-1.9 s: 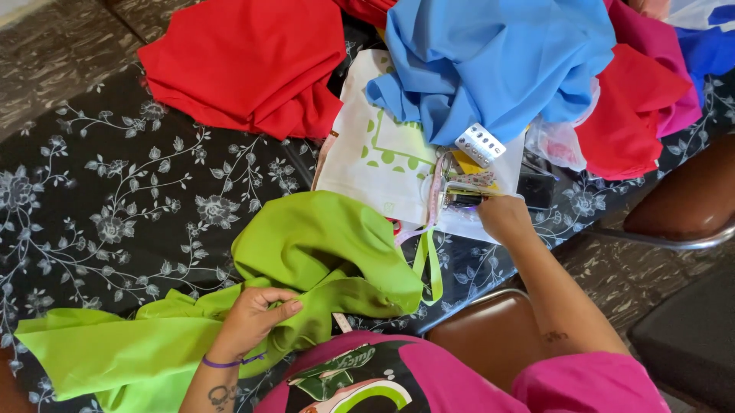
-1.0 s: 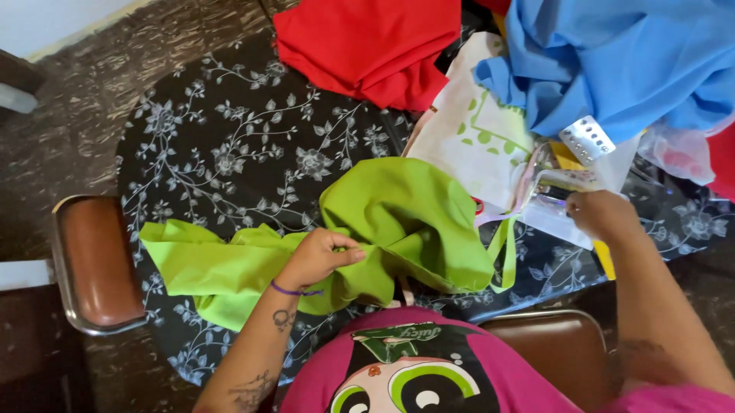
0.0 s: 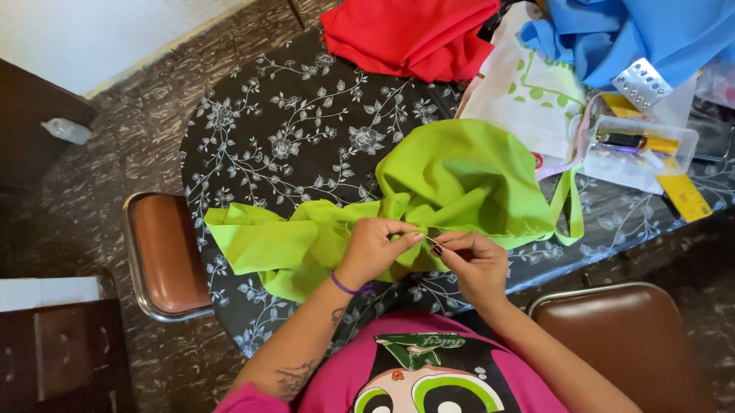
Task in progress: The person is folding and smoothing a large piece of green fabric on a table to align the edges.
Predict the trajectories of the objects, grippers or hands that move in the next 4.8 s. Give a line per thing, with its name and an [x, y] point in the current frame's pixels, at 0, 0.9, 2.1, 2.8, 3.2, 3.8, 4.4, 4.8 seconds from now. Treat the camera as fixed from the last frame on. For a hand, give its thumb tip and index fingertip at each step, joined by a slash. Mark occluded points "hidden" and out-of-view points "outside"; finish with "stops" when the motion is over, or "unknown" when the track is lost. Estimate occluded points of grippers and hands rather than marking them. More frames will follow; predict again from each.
lime green fabric: [413, 209] [402, 209] [397, 212] [397, 212] [398, 212] [392, 215] [374, 223] [356, 235]
sewing pin: [434, 242] [418, 238] [419, 248] [419, 253] hidden hidden hidden hidden
left hand: [419, 236]/[418, 231] [404, 247]/[406, 240] [397, 261]/[400, 252] [400, 267]/[408, 259] [404, 263]/[411, 255] [391, 259]/[400, 252] [369, 260]/[365, 245] [341, 257]/[337, 255]
right hand: [436, 248]/[445, 248] [424, 243]/[429, 242] [428, 259]/[437, 255] [427, 258]/[432, 254] [424, 258]/[429, 250] [423, 261]/[423, 246] [441, 259]/[437, 251] [469, 246]/[463, 238]

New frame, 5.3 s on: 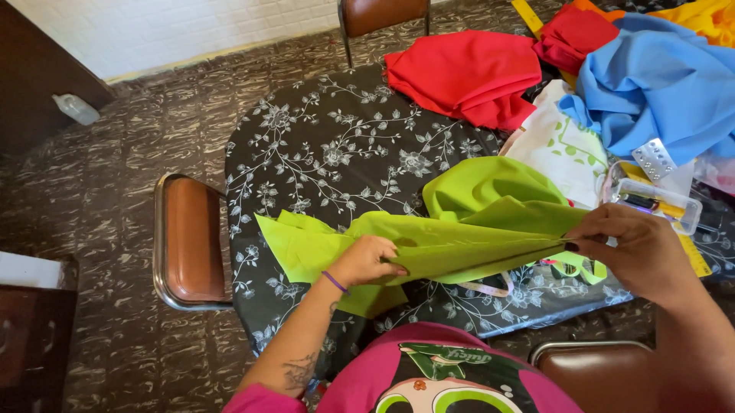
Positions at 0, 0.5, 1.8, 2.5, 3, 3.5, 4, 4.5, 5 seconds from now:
lime green fabric: [442, 235] [447, 234] [469, 234] [468, 235] [472, 239] [478, 219] [542, 194] [545, 187] [541, 187]
left hand: [407, 273]/[391, 274] [383, 246]/[373, 241] [415, 266]/[405, 258] [414, 265]/[405, 267] [413, 262]/[411, 256] [474, 221]/[472, 228] [560, 187]/[555, 198] stops
right hand: [571, 246]/[567, 237] [575, 238]/[573, 227] [587, 240]/[585, 233] [585, 237]/[584, 230] [582, 241]/[582, 237] [576, 239]/[576, 238] [640, 224]/[636, 221] [649, 213]/[640, 206] [677, 212]/[651, 212]

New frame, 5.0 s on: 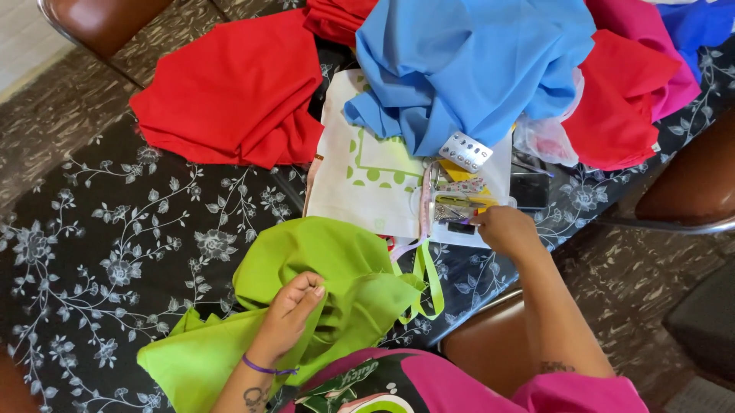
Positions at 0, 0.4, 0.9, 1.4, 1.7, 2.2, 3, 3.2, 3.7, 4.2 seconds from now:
lime green fabric: [301, 304] [300, 304] [292, 311] [277, 332] [263, 350] [241, 391] outside outside [235, 391] [235, 393]
left hand: [323, 288]/[326, 297] [320, 291]/[324, 296] [311, 296]/[317, 301] [289, 317]/[299, 318] [278, 342]/[288, 342] outside outside outside outside outside
right hand: [487, 225]/[471, 220] [462, 214]/[450, 217] [456, 218]/[457, 217] [457, 209]/[453, 205] [475, 207]/[470, 191] [326, 374]/[330, 362] outside outside outside outside

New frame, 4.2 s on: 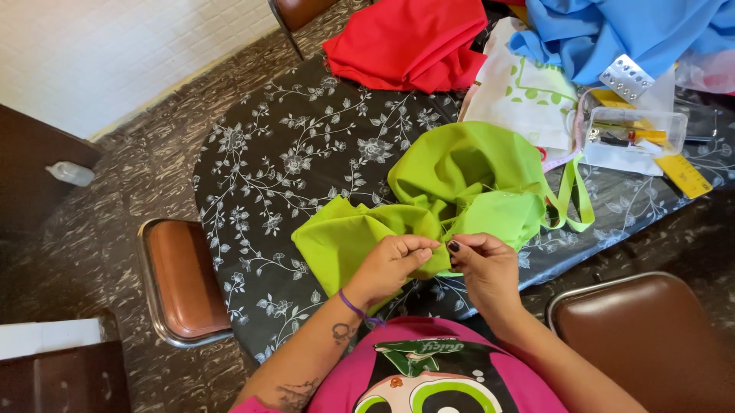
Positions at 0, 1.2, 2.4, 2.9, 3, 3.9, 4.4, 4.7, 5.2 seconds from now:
lime green fabric: [432, 206] [429, 208] [425, 217] [416, 226] [413, 229] [416, 247] [403, 246] [386, 226] [414, 220]
left hand: [426, 252]/[438, 245] [423, 262]/[432, 250] [407, 263]/[423, 245] [413, 282]/[410, 257] [409, 281]/[397, 261] [378, 318]/[367, 311] [324, 268]/[317, 263] [241, 219]/[251, 221] [328, 284]/[329, 287]
right hand: [452, 244]/[456, 238] [445, 244]/[447, 238] [464, 246]/[459, 245] [453, 267]/[445, 268] [465, 261]/[455, 260] [512, 187]/[496, 183] [525, 147]/[512, 149] [518, 89]/[510, 94] [472, 219]/[465, 218]

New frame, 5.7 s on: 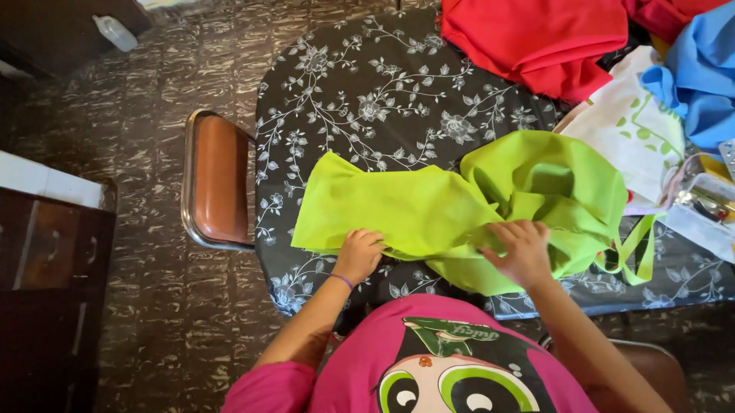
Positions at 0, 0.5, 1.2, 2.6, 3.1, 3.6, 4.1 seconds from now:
lime green fabric: [471, 212] [471, 211] [472, 211] [491, 207] [526, 206] [539, 201] [533, 198]
left hand: [380, 249]/[383, 249] [386, 253]/[384, 248] [388, 248]/[387, 233] [475, 234]/[462, 243] [521, 227]/[498, 229] [534, 216]/[508, 217] [526, 218]/[512, 224]
right hand: [480, 246]/[486, 228] [472, 242]/[476, 242] [475, 245]/[475, 242] [548, 214]/[549, 215] [706, 212]/[698, 211] [701, 209]/[703, 205] [702, 194]/[699, 205]

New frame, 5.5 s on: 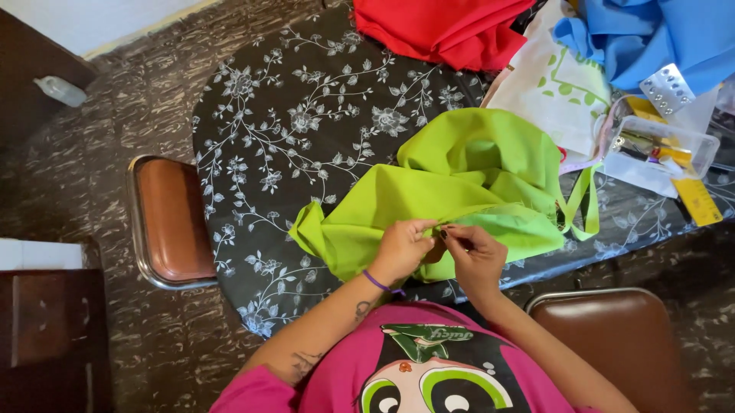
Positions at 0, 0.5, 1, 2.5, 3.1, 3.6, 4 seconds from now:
lime green fabric: [448, 195] [445, 197] [444, 197] [434, 199] stops
left hand: [432, 243]/[436, 224] [425, 250]/[426, 227] [421, 252]/[428, 239] [403, 259]/[405, 248] [403, 256]/[406, 250] [404, 257]/[400, 252] [404, 254]/[399, 250]
right hand: [445, 233]/[450, 232] [438, 235]/[440, 230] [434, 238]/[439, 228] [472, 234]/[472, 231] [483, 229]/[484, 226] [489, 228]/[490, 226] [493, 225]/[494, 222]

